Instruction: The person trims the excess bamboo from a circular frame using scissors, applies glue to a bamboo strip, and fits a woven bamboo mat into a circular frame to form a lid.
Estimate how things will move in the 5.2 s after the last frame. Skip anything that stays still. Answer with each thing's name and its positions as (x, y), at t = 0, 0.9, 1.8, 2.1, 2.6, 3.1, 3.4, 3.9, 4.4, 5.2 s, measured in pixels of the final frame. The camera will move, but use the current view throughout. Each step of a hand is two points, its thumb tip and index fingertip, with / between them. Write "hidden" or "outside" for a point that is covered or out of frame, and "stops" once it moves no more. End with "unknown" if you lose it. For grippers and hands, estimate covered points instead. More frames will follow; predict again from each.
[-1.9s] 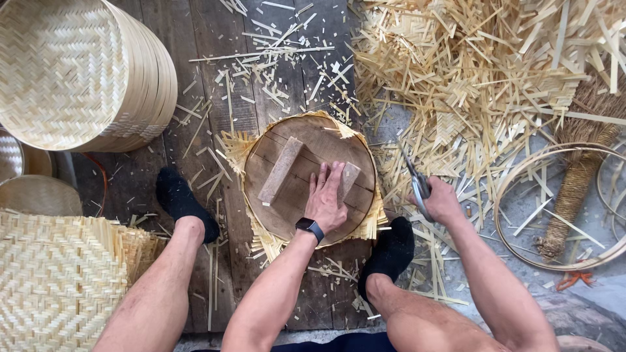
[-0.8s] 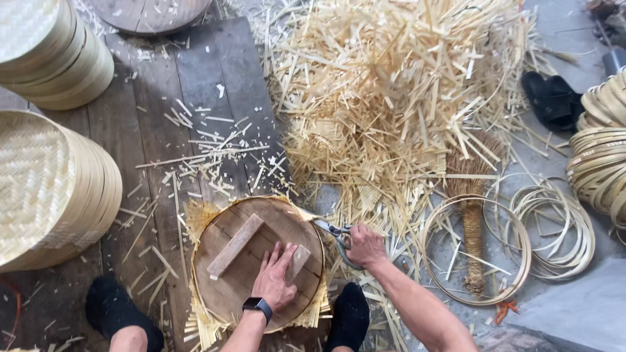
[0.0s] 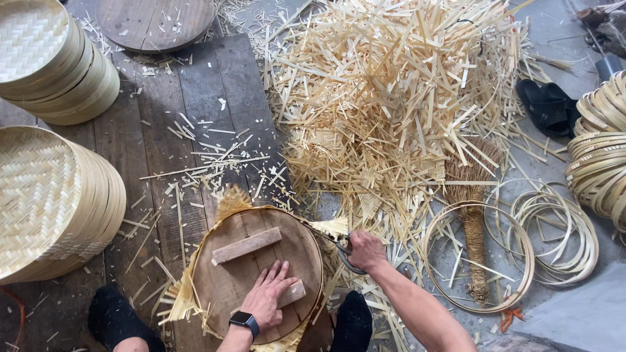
metal scissors: (339, 245) (324, 256) (311, 261) (315, 257) (304, 251) (308, 247) (323, 256) (326, 251) (317, 256) (324, 255)
round wooden mold with two cleats: (258, 275) (255, 300) (254, 306) (255, 303) (255, 302) (257, 296) (254, 301) (260, 295) (257, 299) (252, 300)
round woven bamboo lid: (258, 277) (253, 300) (254, 306) (255, 303) (255, 302) (257, 296) (254, 301) (260, 295) (257, 299) (252, 300)
left hand: (276, 308)/(295, 276) outside/(284, 319) (291, 278)/(234, 279) (298, 290)/(244, 273) (301, 304)/(251, 271) (300, 323)/(266, 271) (290, 323)/(275, 277) (293, 329)/(286, 281) (280, 339)/(289, 292) (283, 320)/(251, 293)
right hand: (345, 243)/(352, 240) (332, 260)/(346, 259) (314, 263)/(331, 254) (318, 263)/(336, 250) (315, 257)/(330, 243) (318, 253)/(331, 241) (327, 258)/(342, 250) (334, 256)/(346, 248) (325, 260)/(338, 245) (331, 258)/(346, 253)

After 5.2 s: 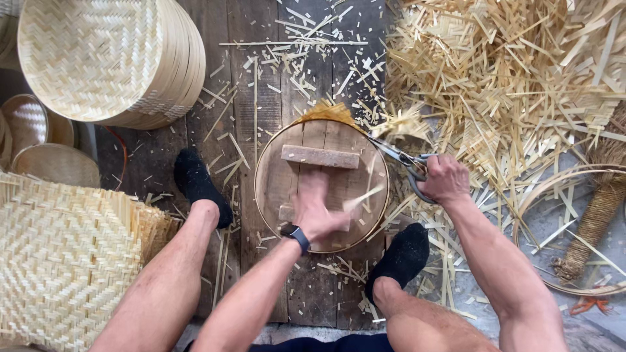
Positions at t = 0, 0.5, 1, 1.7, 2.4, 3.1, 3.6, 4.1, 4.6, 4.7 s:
metal scissors: (409, 162) (406, 161) (393, 160) (384, 152) (395, 155) (462, 146) stops
round wooden mold with two cleats: (322, 184) (318, 188) (318, 187) (319, 189) (320, 190) (319, 196) (319, 196) (325, 193) (335, 183) (335, 182)
round woven bamboo lid: (322, 184) (318, 188) (319, 187) (319, 189) (320, 190) (320, 195) (319, 196) (325, 193) (334, 183) (335, 182)
left hand: (348, 212)/(321, 177) (354, 161)/(294, 164) (363, 173)/(302, 158) (364, 175)/(303, 158) (367, 193)/(313, 157) (360, 137)/(349, 135) (352, 125)/(345, 127) (275, 153)/(270, 150) (271, 197)/(271, 200) (272, 196)/(270, 199)
right hand: (414, 168)/(434, 167) (407, 167)/(431, 168) (405, 164)/(420, 167) (387, 158)/(409, 147) (399, 164)/(415, 163) (378, 179)/(384, 178) (378, 181)/(384, 180) (384, 205)/(388, 199) (390, 199)/(394, 201) (393, 196)/(397, 199)

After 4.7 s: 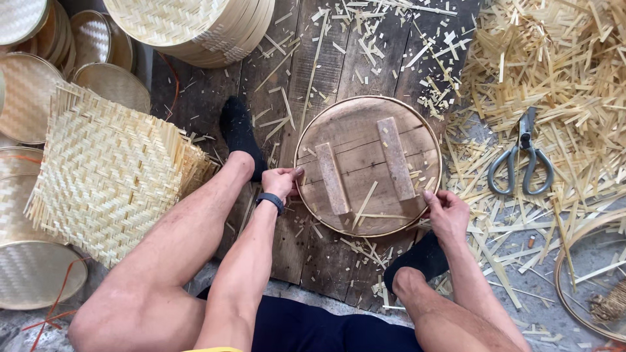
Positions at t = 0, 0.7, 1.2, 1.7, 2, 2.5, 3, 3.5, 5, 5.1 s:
round wooden mold with two cleats: (368, 166) (376, 137) (370, 134) (461, 166) (454, 199) (444, 155) (405, 174) (369, 193) stops
round woven bamboo lid: (368, 166) (368, 136) (344, 124) (423, 105) (365, 88) (327, 107) (361, 135) (366, 108) outside outside
left hand: (300, 168)/(297, 171) (339, 200)/(333, 200) (321, 169)/(311, 164) (385, 158)/(387, 119) (334, 86)/(323, 60) (252, 53)/(258, 63) (329, 71)/(311, 56) (381, 200)/(399, 182) (186, 44)/(191, 17) (188, 46)/(185, 11)
right hand: (426, 192)/(429, 195) (423, 188)/(427, 189) (360, 164)/(390, 128) (428, 168)/(431, 142) (488, 199)/(479, 179) (421, 208)/(410, 185) (427, 223)/(424, 217) (427, 219)/(425, 212) (440, 222)/(438, 215) (439, 220)/(437, 214)

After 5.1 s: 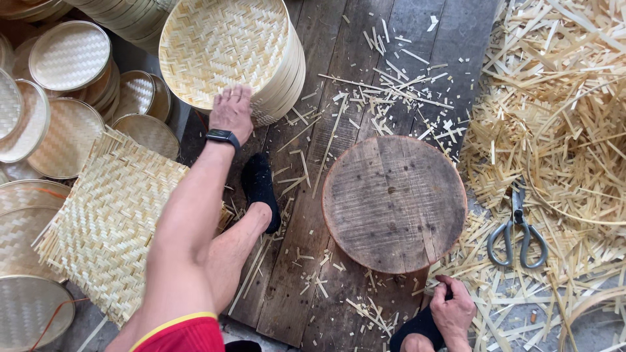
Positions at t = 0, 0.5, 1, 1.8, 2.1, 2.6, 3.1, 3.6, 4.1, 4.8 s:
round woven bamboo lid: (224, 51) (201, 59) stops
thin bamboo hoop: (582, 156) (582, 156) (619, 181) (491, 287) (514, 333) outside outside outside outside outside
left hand: (243, 110)/(247, 86) (211, 194)/(209, 177) (297, 174)/(297, 146) (463, 279)/(450, 273) (483, 323)/(486, 308) (506, 351)/(514, 344) (504, 343)/(512, 332) (499, 338)/(505, 326) (504, 343)/(510, 332) (548, 328)/(575, 283)
right hand: (443, 283)/(440, 277) (519, 223)/(532, 214) (543, 236)/(539, 228) outside outside outside outside outside outside outside

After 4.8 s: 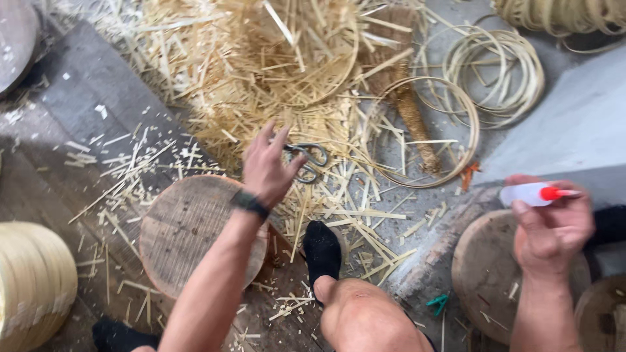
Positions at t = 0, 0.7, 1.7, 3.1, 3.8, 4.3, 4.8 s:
left hand: (305, 159)/(279, 125) (144, 332)/(128, 331) (161, 319)/(151, 320) (163, 309)/(158, 309) (158, 313)/(155, 312) (158, 315)/(156, 314) (160, 320)/(160, 318)
right hand: (521, 205)/(548, 190) (503, 208)/(506, 201) (352, 256)/(355, 236) (299, 215)/(300, 214) (292, 211)/(293, 210) stops

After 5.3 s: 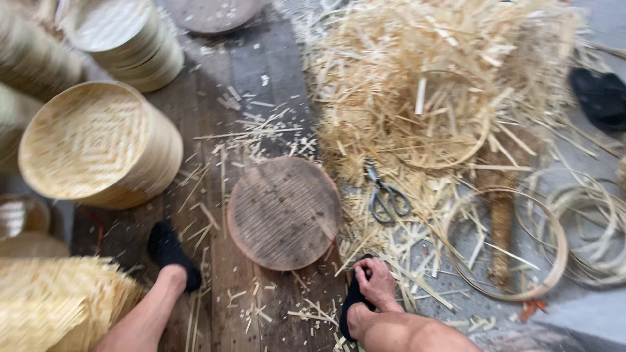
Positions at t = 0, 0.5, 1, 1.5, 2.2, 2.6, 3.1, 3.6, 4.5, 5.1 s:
square woven bamboo mat: (39, 321) outside outside (141, 192) (297, 217) (297, 214) (307, 202) (290, 207) (290, 224) (269, 233)
left hand: (161, 242)/(161, 237) outside outside (178, 270)/(183, 246) (244, 240)/(238, 240) (247, 238)/(240, 237) (282, 244)/(281, 246) (246, 228)/(240, 228) (237, 242)/(226, 235) (225, 243)/(201, 235)
right hand: (357, 269)/(358, 268) (366, 258)/(369, 257) (360, 253)/(364, 253) (372, 241)/(375, 245) (353, 217)/(358, 216) (349, 214)/(360, 204) (297, 248)/(294, 220) (299, 246)/(296, 219) (347, 219)/(351, 218) (458, 289)/(458, 289)

